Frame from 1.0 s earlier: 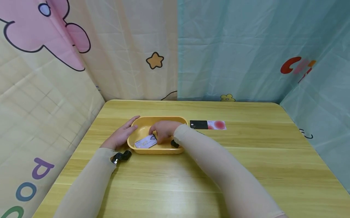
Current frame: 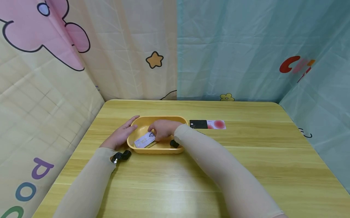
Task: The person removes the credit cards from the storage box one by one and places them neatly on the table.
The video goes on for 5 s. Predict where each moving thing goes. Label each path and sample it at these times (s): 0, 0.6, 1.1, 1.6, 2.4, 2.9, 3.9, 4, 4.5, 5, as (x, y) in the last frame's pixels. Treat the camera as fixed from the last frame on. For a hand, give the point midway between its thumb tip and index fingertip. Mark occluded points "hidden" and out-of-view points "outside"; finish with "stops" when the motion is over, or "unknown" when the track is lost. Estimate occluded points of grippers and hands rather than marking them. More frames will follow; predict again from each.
pale lavender card: (145, 140) (145, 139) (145, 139) (145, 139) (145, 139) (152, 133) (183, 114) (190, 112) (214, 110) (230, 115)
right hand: (150, 136) (149, 135) (148, 135) (149, 134) (150, 134) (157, 128) (190, 112) (196, 111) (220, 110) (237, 116)

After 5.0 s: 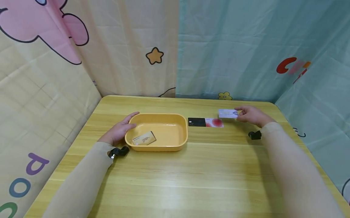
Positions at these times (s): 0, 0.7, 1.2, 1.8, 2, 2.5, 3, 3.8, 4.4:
pale lavender card: (228, 114) (236, 120) (235, 122) stops
right hand: (235, 115) (242, 120) (241, 123) (240, 123) stops

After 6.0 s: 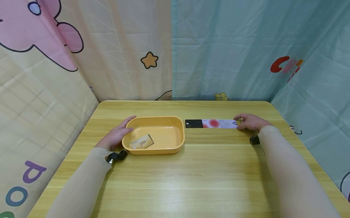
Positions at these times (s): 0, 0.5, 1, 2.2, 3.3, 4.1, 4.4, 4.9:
right hand: (235, 125) (234, 121) (200, 107) (144, 129) (143, 138) (146, 142) stops

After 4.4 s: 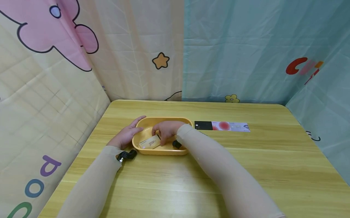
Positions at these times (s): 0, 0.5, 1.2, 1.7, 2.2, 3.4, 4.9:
gold card: (150, 142) (150, 142) (149, 141) (149, 141) (148, 140) (148, 140) (164, 126)
right hand: (155, 143) (156, 141) (155, 137) (155, 137) (154, 137) (152, 136) (170, 123)

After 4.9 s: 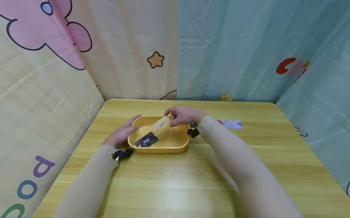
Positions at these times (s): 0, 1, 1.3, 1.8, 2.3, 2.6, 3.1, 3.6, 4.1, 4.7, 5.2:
gold card: (160, 124) (189, 116) (195, 115) (205, 119) (202, 129) (201, 132) stops
right hand: (166, 122) (196, 115) (201, 115) (211, 120) (209, 128) (207, 132) (207, 134) stops

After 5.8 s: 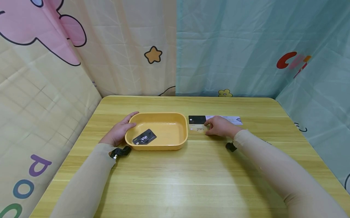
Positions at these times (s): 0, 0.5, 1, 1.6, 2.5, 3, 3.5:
right hand: (204, 131) (204, 131) (205, 127) (203, 118) (171, 112) (154, 115) (148, 121)

